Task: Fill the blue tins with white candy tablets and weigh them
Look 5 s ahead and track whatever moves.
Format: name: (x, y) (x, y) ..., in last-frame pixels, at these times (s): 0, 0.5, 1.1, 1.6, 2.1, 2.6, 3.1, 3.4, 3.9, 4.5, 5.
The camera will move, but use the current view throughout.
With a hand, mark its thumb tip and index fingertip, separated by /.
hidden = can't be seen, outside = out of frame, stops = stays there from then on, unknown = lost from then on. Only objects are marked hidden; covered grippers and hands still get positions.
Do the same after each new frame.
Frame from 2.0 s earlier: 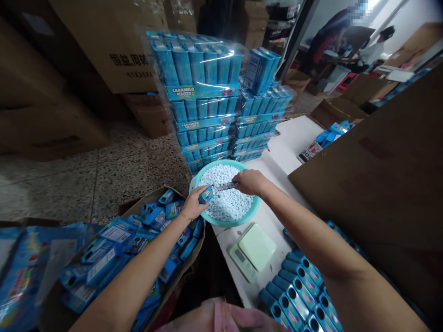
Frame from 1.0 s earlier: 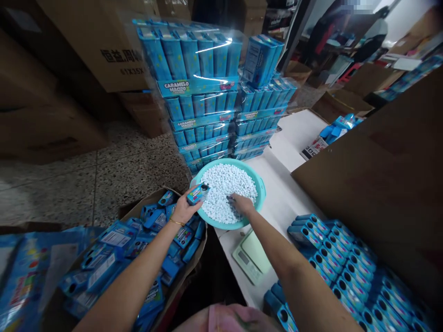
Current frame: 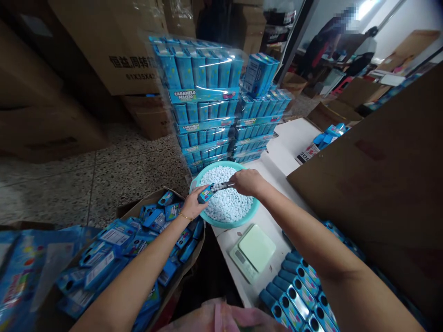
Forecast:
blue candy tin: (206, 195) (202, 193) (191, 195) (204, 196) (204, 192) (206, 191) (198, 199) (203, 194) (209, 194) (228, 199) (298, 223)
long metal scoop: (223, 185) (241, 194) (225, 193) (223, 187) (232, 180) (239, 201) (225, 199) (227, 188) (231, 187) (235, 182) (283, 226)
left hand: (207, 201)/(209, 185) (204, 201)/(204, 186) (198, 203)/(194, 188) (206, 202)/(207, 187) (208, 199)/(205, 185) (213, 198)/(208, 185) (203, 205)/(197, 190) (205, 200)/(203, 186) (208, 201)/(209, 186) (240, 216)/(234, 195) (180, 211)/(174, 198)
right hand: (235, 185)/(233, 183) (250, 196)/(247, 193) (234, 197)/(231, 192) (237, 186)/(233, 184) (244, 182)/(239, 179) (248, 203)/(244, 200) (232, 202)/(229, 199) (239, 193)/(235, 189) (242, 190)/(239, 187) (234, 201)/(241, 198) (296, 242)/(295, 232)

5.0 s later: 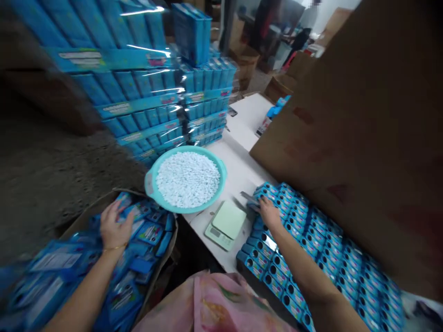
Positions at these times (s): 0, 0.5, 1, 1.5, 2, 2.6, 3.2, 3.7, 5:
long metal scoop: (249, 198) (240, 206) (209, 193) (194, 187) (195, 181) (197, 175) (193, 173) (193, 189) (182, 176)
blue candy tin: hidden hidden hidden (119, 225) (138, 196) (172, 181) (173, 182) (148, 189) (170, 184)
left hand: (138, 211)/(128, 200) (146, 219)/(143, 202) (161, 216)/(155, 201) (130, 221)/(116, 217) (128, 197)/(125, 189) (176, 186)/(171, 176) (175, 186)/(173, 176) (153, 193)/(145, 185) (173, 187)/(172, 177)
right hand: (260, 209)/(260, 201) (248, 219)/(247, 211) (219, 199)/(219, 193) (193, 189)/(194, 186) (197, 182)/(194, 179) (206, 179)/(204, 172) (205, 173)/(204, 169) (195, 192)/(194, 187) (195, 170)/(193, 170)

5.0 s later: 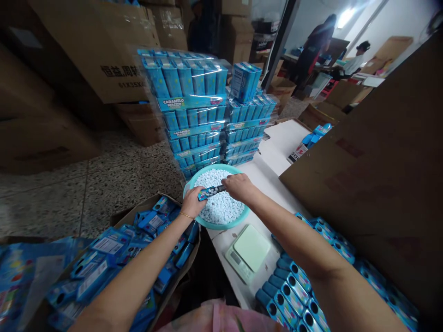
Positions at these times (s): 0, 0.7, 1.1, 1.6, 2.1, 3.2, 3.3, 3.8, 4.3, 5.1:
long metal scoop: (217, 190) (221, 204) (220, 191) (216, 189) (228, 202) (218, 188) (217, 189) (234, 190) (220, 201) (216, 189)
blue candy tin: (204, 195) (188, 195) (189, 194) (202, 195) (195, 194) (202, 194) (202, 194) (200, 192) (183, 197) (201, 196)
left hand: (206, 198)/(206, 189) (192, 198)/(188, 189) (193, 199)/(188, 190) (203, 199)/(204, 189) (199, 198)/(194, 189) (204, 199)/(203, 188) (204, 199)/(203, 189) (203, 197)/(199, 187) (189, 200)/(183, 192) (202, 200)/(201, 191)
right hand: (229, 186)/(226, 186) (223, 205)/(222, 202) (228, 195)/(226, 191) (225, 189)/(225, 186) (235, 204)/(232, 200) (230, 187)/(230, 185) (229, 188)/(227, 187) (241, 194)/(240, 191) (224, 204)/(222, 200) (229, 187)/(227, 185)

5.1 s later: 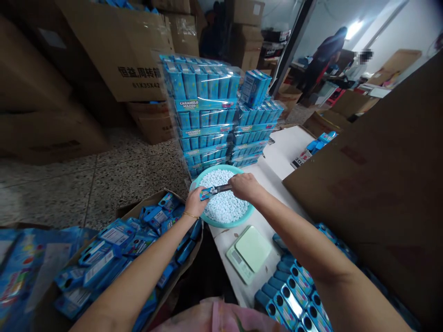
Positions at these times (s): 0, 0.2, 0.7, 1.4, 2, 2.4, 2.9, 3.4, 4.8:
long metal scoop: (221, 188) (231, 183) (229, 206) (238, 204) stops
blue candy tin: (206, 194) (206, 192) (211, 190) (258, 231) (259, 248) (259, 248) (259, 248) (259, 248) (242, 201)
left hand: (208, 198)/(207, 189) (208, 196)/(205, 187) (215, 192)/(208, 186) (227, 224)/(223, 203) (174, 227)/(171, 224) (194, 243)/(193, 239) (211, 256)/(209, 251) (221, 264)/(217, 257) (221, 194)/(224, 198)
right hand: (235, 186)/(233, 185) (242, 186)/(240, 184) (235, 205)/(234, 202) (265, 238)/(263, 224) (281, 262)/(283, 250) (290, 305)/(285, 297) (304, 329)/(296, 323) outside/(317, 327) (246, 206)/(245, 196)

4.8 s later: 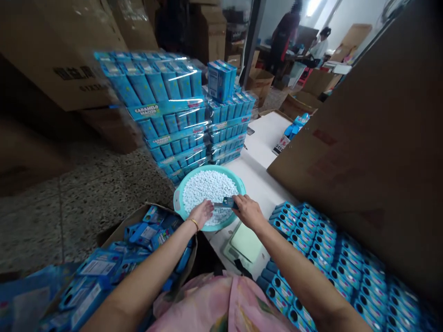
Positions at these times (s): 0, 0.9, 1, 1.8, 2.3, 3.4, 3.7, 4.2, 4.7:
blue candy tin: (230, 202) (258, 217) (261, 226) (257, 237) stops
left hand: (208, 198)/(212, 201) (212, 199)/(212, 198) (211, 200)/(211, 199) (215, 214)/(213, 207) (214, 212)/(214, 211) (249, 224)/(248, 221) (258, 236)/(260, 232) (218, 202)/(219, 198) (212, 207)/(215, 206)
right hand: (234, 208)/(231, 198) (262, 223)/(264, 213) (264, 231)/(265, 222) (295, 256)/(295, 245) (288, 259)/(284, 252) (279, 256)/(275, 247) (284, 260)/(279, 251) (283, 260)/(279, 252) (255, 273)/(250, 270)

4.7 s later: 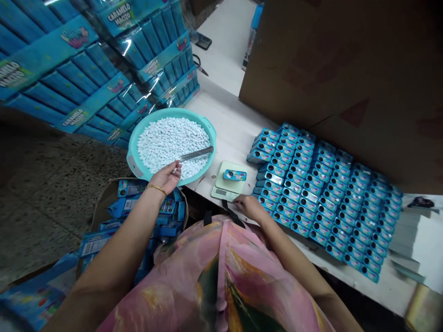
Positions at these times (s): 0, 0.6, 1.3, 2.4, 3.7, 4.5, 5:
blue candy tin: (270, 135) (270, 135) (266, 130) (229, 176) stops
blue candy tin: (235, 176) (236, 139) (243, 116) stops
handful of white candy tablets: (175, 171) (163, 174) (171, 172) hidden hidden (206, 179) (202, 183)
left hand: (175, 164)/(177, 161) (165, 169)/(165, 166) (171, 168)/(173, 164) (177, 165)/(176, 163) (198, 170)/(204, 165) (206, 172)/(209, 169) (202, 176)/(204, 172)
right hand: (238, 204)/(233, 204) (239, 144)/(237, 132) (268, 129)/(267, 128) (227, 210)/(224, 211) (198, 180)/(193, 171) (230, 177)/(223, 175) (240, 174)/(235, 171)

